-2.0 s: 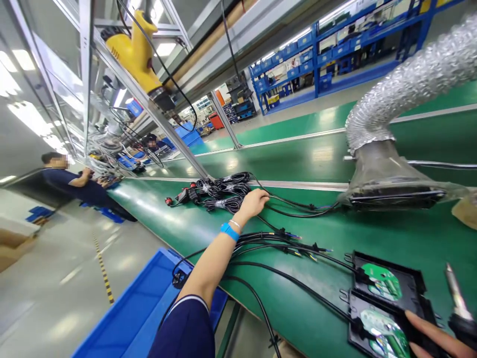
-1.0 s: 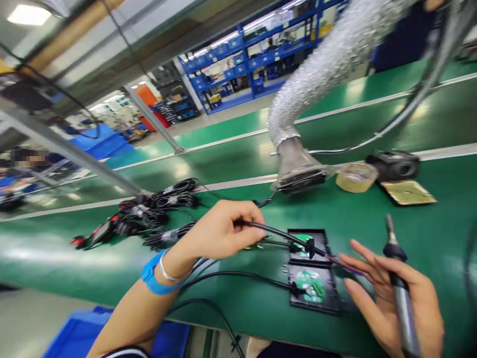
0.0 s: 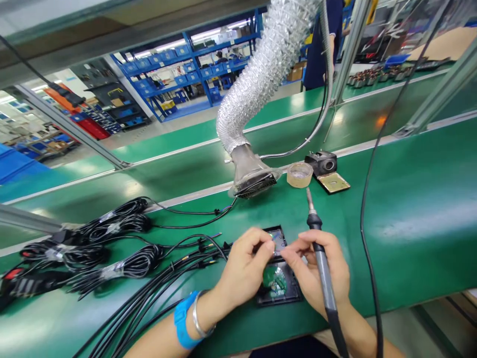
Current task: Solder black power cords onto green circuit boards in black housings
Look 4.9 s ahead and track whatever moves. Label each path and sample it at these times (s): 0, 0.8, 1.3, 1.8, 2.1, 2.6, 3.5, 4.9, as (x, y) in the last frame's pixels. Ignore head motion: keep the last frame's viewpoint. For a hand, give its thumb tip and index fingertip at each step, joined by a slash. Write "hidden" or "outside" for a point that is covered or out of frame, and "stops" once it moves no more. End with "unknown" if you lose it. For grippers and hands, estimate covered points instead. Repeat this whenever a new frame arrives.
soldering iron: (322, 264) (294, 249) (312, 242) (317, 248) (317, 248) (309, 263) (317, 253) (316, 248)
coiled black power cord: (119, 268) (156, 243) (167, 234) (167, 233) (168, 232) (169, 231) (169, 232) (175, 229)
left hand: (272, 241)/(272, 251) (265, 236)/(267, 239) (262, 236)/(266, 238) (262, 236)/(266, 239) (262, 237)/(266, 240) (262, 237)/(265, 241) (261, 237)/(266, 241) (257, 235)/(268, 237)
right hand: (284, 253)/(297, 238) (285, 240)/(278, 230) (300, 239)/(290, 220) (303, 250)/(289, 240) (303, 249)/(289, 240) (300, 255)/(285, 248) (305, 255)/(291, 246) (304, 250)/(289, 242)

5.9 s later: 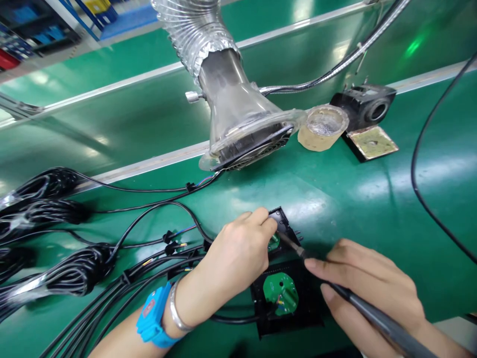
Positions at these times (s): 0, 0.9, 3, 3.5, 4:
soldering iron: (359, 303) hidden hidden hidden (402, 284)
coiled black power cord: (56, 278) (3, 304) (36, 304) stops
left hand: (261, 232)/(268, 241) (268, 242)/(271, 239) unknown

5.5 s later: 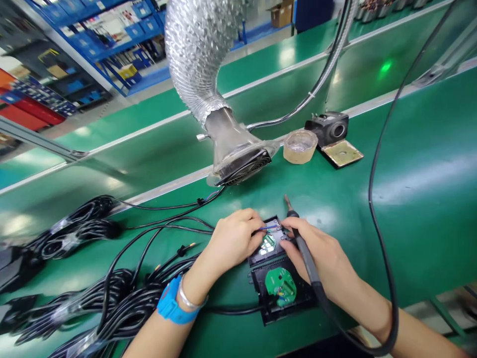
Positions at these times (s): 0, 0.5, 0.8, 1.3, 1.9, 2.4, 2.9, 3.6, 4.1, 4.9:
soldering iron: (306, 257) (349, 278) (328, 287) (321, 295) (331, 293) (340, 269) (313, 268) (310, 263) (320, 265) (321, 326)
coiled black power cord: (116, 326) (117, 312) (117, 309) (120, 306) (117, 309) (122, 311) (147, 305) (139, 312) outside outside
left hand: (262, 231)/(265, 230) (262, 233)/(265, 233) (263, 232)/(265, 233) (262, 232)/(264, 235) (261, 232)/(264, 235) (261, 232)/(262, 234) (260, 232)/(263, 235) (262, 233)/(264, 233) (281, 331)/(287, 344) (270, 269)/(277, 271)
right hand: (288, 240)/(283, 226) (339, 281)/(320, 250) (317, 278)/(294, 261) (310, 280)/(287, 265) (325, 284)/(304, 272) (318, 256)/(319, 228) (291, 258)/(292, 239) (287, 254)/(289, 237) (295, 257)/(296, 239) (302, 308)/(293, 309)

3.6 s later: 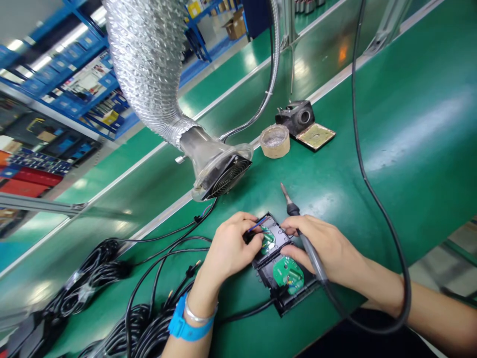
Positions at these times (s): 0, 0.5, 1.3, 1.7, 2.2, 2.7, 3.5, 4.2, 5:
soldering iron: (309, 249) (316, 248) (325, 307) (368, 268) (381, 298) (378, 301) (373, 313) (382, 309) (346, 277)
coiled black power cord: (153, 340) outside outside outside (137, 357) (141, 353) (142, 351) outside outside
left hand: (259, 233)/(262, 232) (283, 321)/(294, 333) (273, 265)/(281, 265) (281, 265)/(286, 262) (284, 267)/(289, 265) (284, 265)/(290, 265) (286, 263)/(289, 263) (284, 264)/(290, 265) (280, 266)/(288, 270)
right hand: (287, 246)/(284, 229) (292, 247)/(288, 229) (306, 294)/(295, 298) (344, 262)/(327, 235) (361, 291)/(335, 284) (361, 294)/(334, 289) (352, 296)/(332, 297) (361, 293)/(336, 283) (318, 263)/(304, 254)

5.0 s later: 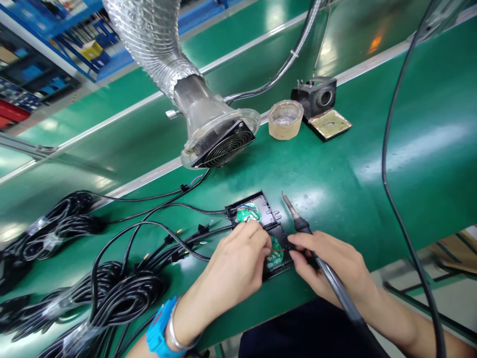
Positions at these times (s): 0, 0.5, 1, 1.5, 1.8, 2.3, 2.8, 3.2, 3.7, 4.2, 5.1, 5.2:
soldering iron: (326, 268) (324, 266) (327, 265) (358, 304) (352, 303) (349, 300) (348, 305) (343, 314) (348, 317) (345, 314) (413, 169) (365, 129)
coiled black power cord: (101, 320) (99, 321) (99, 321) (99, 318) (99, 316) (99, 315) (99, 314) (99, 315) (98, 318) (99, 317) (105, 313) (104, 311)
right hand: (301, 252)/(290, 241) (301, 250)/(289, 241) (301, 247)/(289, 237) (338, 288)/(314, 274) (335, 287)/(310, 275) (334, 285)/(310, 277) (333, 285)/(307, 276) (331, 290)/(305, 283) (332, 288)/(310, 281) (331, 291)/(305, 283) (344, 161)/(344, 138) (325, 135)/(324, 112)

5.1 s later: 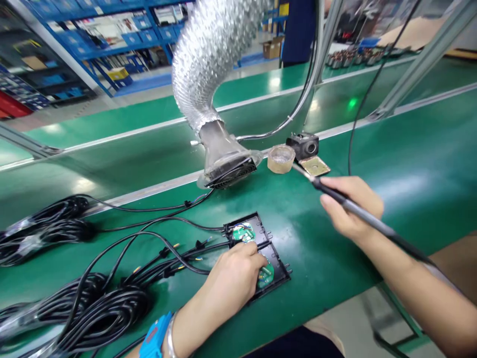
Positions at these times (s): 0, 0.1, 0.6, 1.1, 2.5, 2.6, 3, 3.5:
soldering iron: (354, 207) (332, 178) (337, 153) (330, 157) (325, 160) stops
coiled black power cord: (86, 328) (86, 325) (85, 330) (50, 354) outside stops
black housing with green circuit board: (245, 232) (245, 232) (245, 232) (245, 232) (245, 232) (245, 232) (216, 253) (237, 264)
black housing with green circuit board: (264, 271) (264, 271) (264, 271) (264, 271) (259, 285) (259, 284) (255, 290) (258, 324)
left hand: (255, 262)/(266, 268) (254, 262)/(266, 268) (254, 263)/(265, 268) (259, 264)/(267, 261) (243, 274)/(245, 259) (238, 271)/(238, 263) (207, 288)/(207, 286) (228, 290)/(221, 259)
right hand: (322, 197)/(321, 182) (310, 176)/(309, 161) (322, 151)/(324, 146) (308, 165)/(317, 155) (191, 234)/(198, 223) (188, 231)/(193, 220) (195, 210)/(190, 217) (234, 233)/(229, 235)

